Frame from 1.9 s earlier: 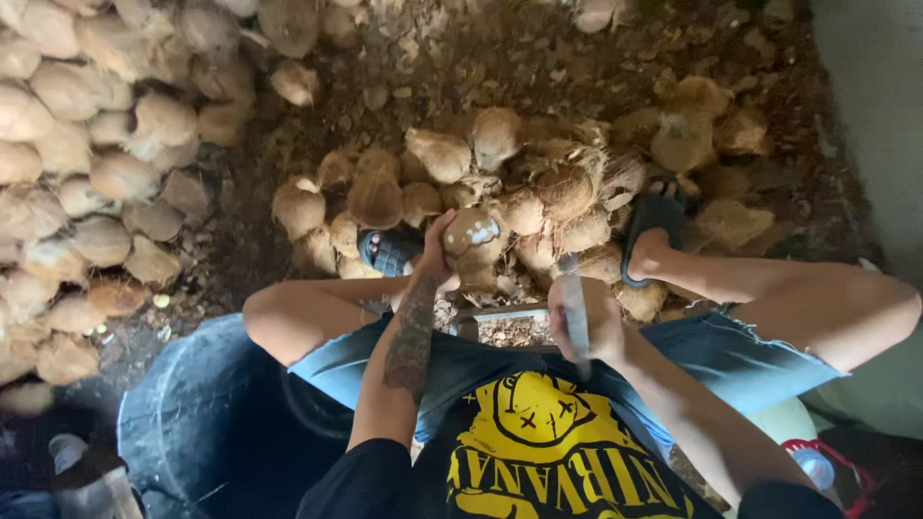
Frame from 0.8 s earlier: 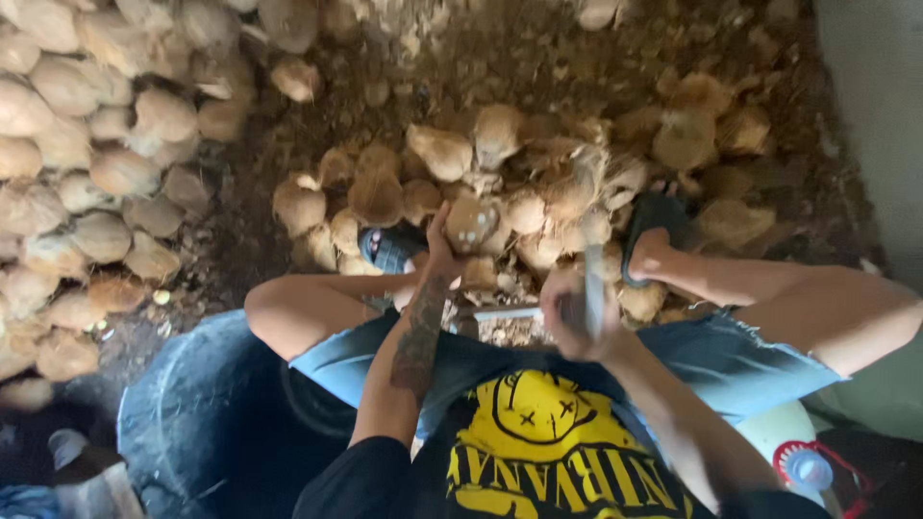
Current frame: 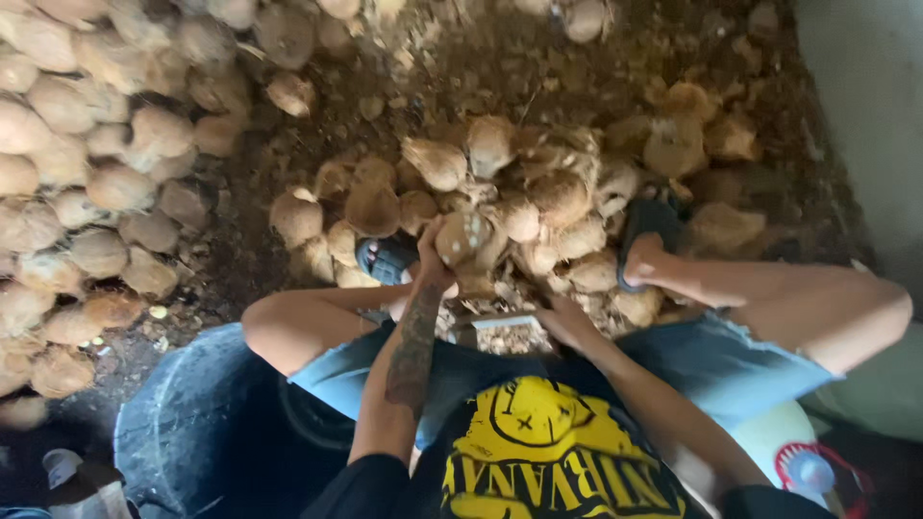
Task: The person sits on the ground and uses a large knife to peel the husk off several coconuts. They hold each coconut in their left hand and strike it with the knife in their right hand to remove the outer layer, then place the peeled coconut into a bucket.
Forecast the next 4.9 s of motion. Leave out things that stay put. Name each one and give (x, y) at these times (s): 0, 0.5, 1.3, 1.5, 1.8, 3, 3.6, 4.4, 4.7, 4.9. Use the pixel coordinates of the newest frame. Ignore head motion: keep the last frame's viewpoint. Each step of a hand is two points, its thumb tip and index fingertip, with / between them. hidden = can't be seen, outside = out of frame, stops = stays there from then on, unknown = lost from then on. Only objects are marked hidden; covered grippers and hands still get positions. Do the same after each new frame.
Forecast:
large curved knife: (522, 277) (514, 266) (556, 250) (586, 321) (522, 236) (543, 309) (584, 332) (519, 259) (579, 326) (518, 269)
left hand: (444, 213)/(467, 217) (438, 213)/(460, 213) (425, 206)/(452, 209) (446, 215)/(470, 224) (435, 206)/(465, 212) (461, 220)/(473, 226) (451, 225)/(459, 229) (440, 220)/(463, 215) (446, 218)/(465, 226) (449, 217)/(466, 226)
right hand: (527, 325)/(534, 327) (526, 318)/(527, 315) (544, 297)/(547, 304) (534, 298)/(537, 299) (544, 310)/(555, 318) (535, 335)/(542, 348) (533, 309)/(528, 304) (539, 320)/(542, 331) (519, 312)/(529, 315) (537, 330)/(537, 331)

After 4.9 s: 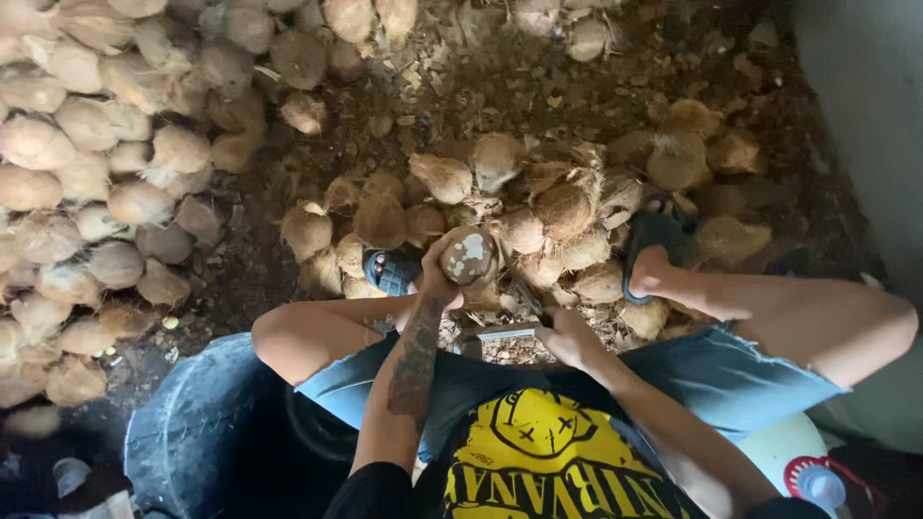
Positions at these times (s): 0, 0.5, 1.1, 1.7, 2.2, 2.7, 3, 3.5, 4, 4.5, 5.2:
brown coconut with white patches: (467, 255) (462, 246) (464, 252) (452, 245) (459, 248) (450, 245) (462, 255) (460, 249) stops
large curved knife: (519, 283) (537, 274) (514, 275) (545, 238) (521, 259) (536, 273) (563, 321) (573, 313) (583, 278) (557, 237) (576, 353)
left hand: (451, 232)/(468, 241) (438, 228)/(465, 231) (449, 228)/(471, 233) (422, 224)/(452, 225) (426, 224)/(458, 225) (420, 232)/(444, 228) (444, 234)/(460, 234) (437, 225)/(461, 229) stops
right hand: (538, 344)/(539, 345) (547, 323)/(557, 340) (526, 326)/(539, 341) (553, 304)/(567, 324) (531, 317)/(550, 348) (535, 326)/(545, 334) (524, 331)/(526, 322) (530, 327)/(538, 332) (560, 311)/(562, 313) (537, 313)/(550, 308) (521, 338)/(520, 330)

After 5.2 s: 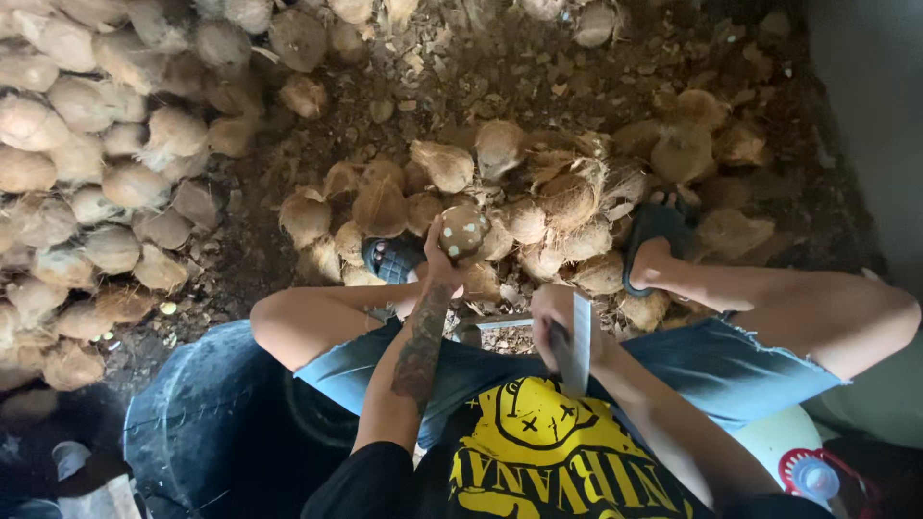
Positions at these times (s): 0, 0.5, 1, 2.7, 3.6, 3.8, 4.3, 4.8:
large curved knife: (577, 343) (592, 315) (590, 277) (583, 321) (572, 214) (586, 304) (623, 303) (602, 255)
left hand: (437, 217)/(460, 222) (440, 214)/(467, 219) (436, 219)/(465, 218) (448, 215)/(468, 222) (414, 215)/(454, 206) (440, 219)/(463, 223) (440, 216)/(466, 220) (433, 221)/(463, 222)
right hand: (522, 327)/(521, 319) (528, 298)/(537, 299) (535, 326)/(550, 336) (531, 327)/(534, 322) (554, 294)/(562, 328) (534, 321)/(542, 324) (532, 308)/(548, 317) (585, 292)/(566, 284)

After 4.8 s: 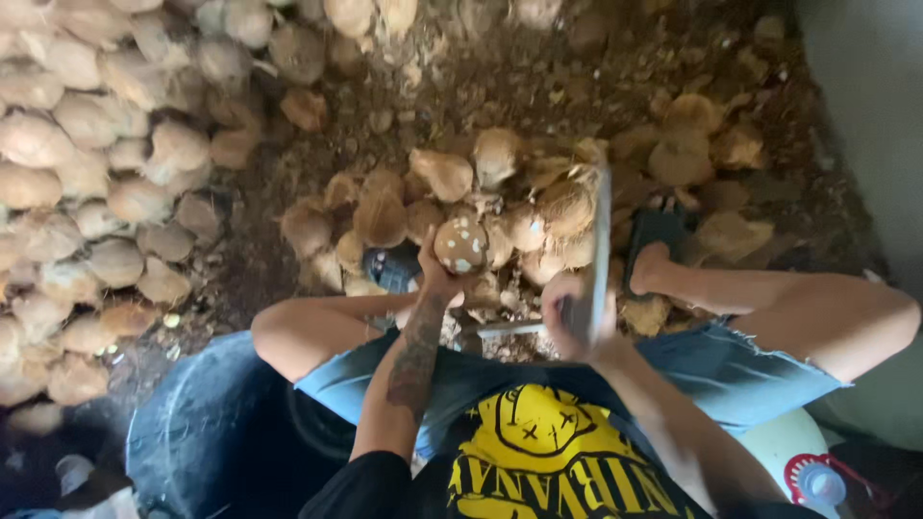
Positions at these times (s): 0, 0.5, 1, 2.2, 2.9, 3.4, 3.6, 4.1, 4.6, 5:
large curved knife: (600, 257) (574, 250) (544, 226) (569, 331) (506, 286) (546, 333) (529, 280) (493, 276) (558, 328) (567, 250)
right hand: (584, 293)/(564, 287) (540, 311)/(546, 317) (546, 306)/(548, 320) (531, 331)/(535, 337) (533, 345)/(531, 326) (519, 364)/(528, 365) (536, 325)/(550, 328) (525, 321)/(530, 330) (522, 330)/(523, 316) (531, 324)/(541, 326)

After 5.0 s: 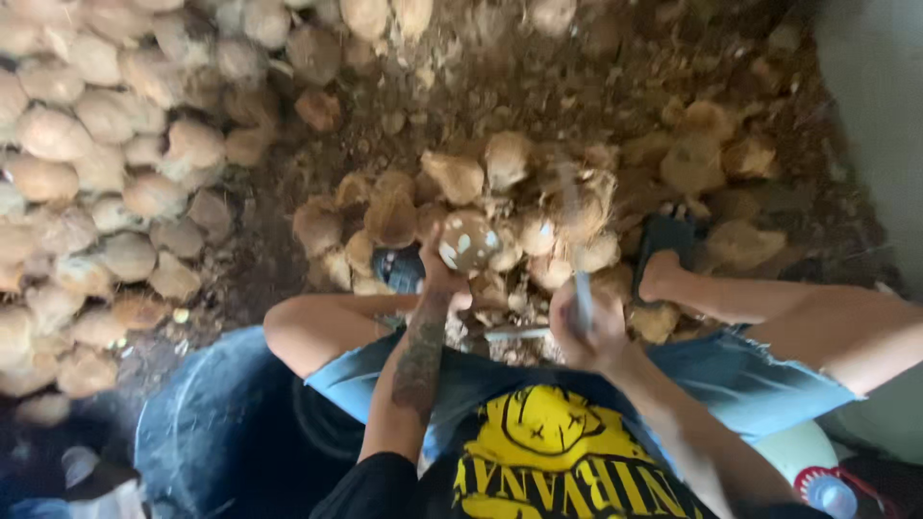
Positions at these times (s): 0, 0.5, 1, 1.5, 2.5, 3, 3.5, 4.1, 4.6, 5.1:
large curved knife: (577, 252) (572, 220) (534, 280) (549, 260) (534, 289) (534, 292) (593, 310) (532, 289) (574, 315) (519, 304)
left hand: (436, 217)/(460, 214) (424, 215)/(455, 209) (432, 222)/(457, 216) (420, 225)/(454, 210) (428, 225)/(452, 215) (445, 227)/(468, 221) (441, 222)/(464, 223) (449, 223)/(465, 220) stops
right hand: (539, 324)/(549, 327) (580, 317)/(572, 321) (545, 343)/(552, 349) (559, 316)/(568, 331) (533, 336)/(544, 351) (549, 325)/(554, 350) (541, 334)/(547, 335) (537, 323)/(541, 332) (545, 324)/(549, 310) (544, 352)/(553, 328)

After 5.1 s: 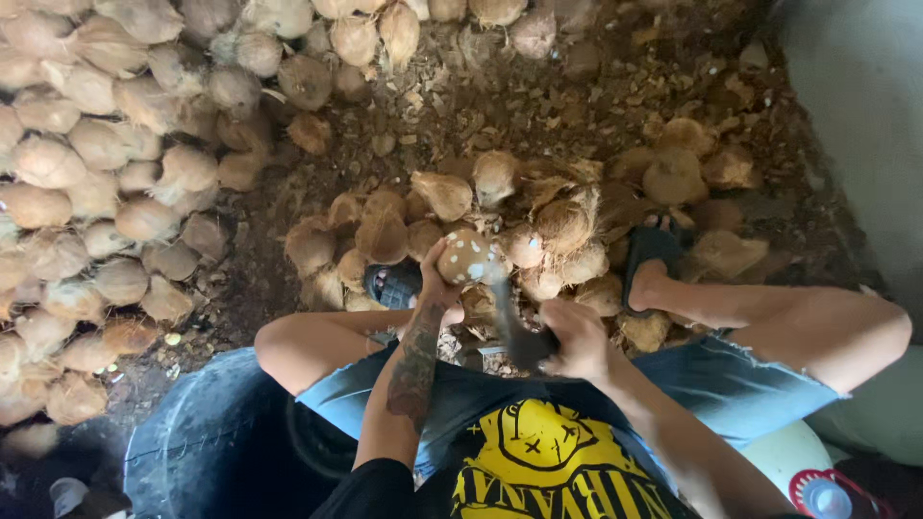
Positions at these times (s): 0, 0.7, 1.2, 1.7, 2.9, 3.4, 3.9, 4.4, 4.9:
brown coconut with white patches: (470, 259) (481, 269) (475, 258) (471, 259) (453, 263) (450, 254) (465, 268) (455, 269) (445, 258)
large curved knife: (509, 317) (533, 282) (528, 279) (543, 284) (485, 296) (493, 285) (502, 279) (523, 166) (527, 178)
left hand: (444, 238)/(462, 240) (458, 239)/(476, 242) (452, 239)/(473, 247) (441, 232)/(469, 229) (432, 245)/(455, 245) (423, 237)/(457, 236) (450, 241)/(471, 250) (438, 245)/(454, 253) (422, 240)/(438, 244)
right hand: (534, 364)/(543, 340) (548, 335)/(556, 341) (543, 344)/(549, 342) (564, 334)/(572, 338) (520, 352)/(522, 331) (533, 338)/(537, 322) (529, 330)/(535, 322) (507, 213)/(534, 198) (492, 235)/(529, 208)

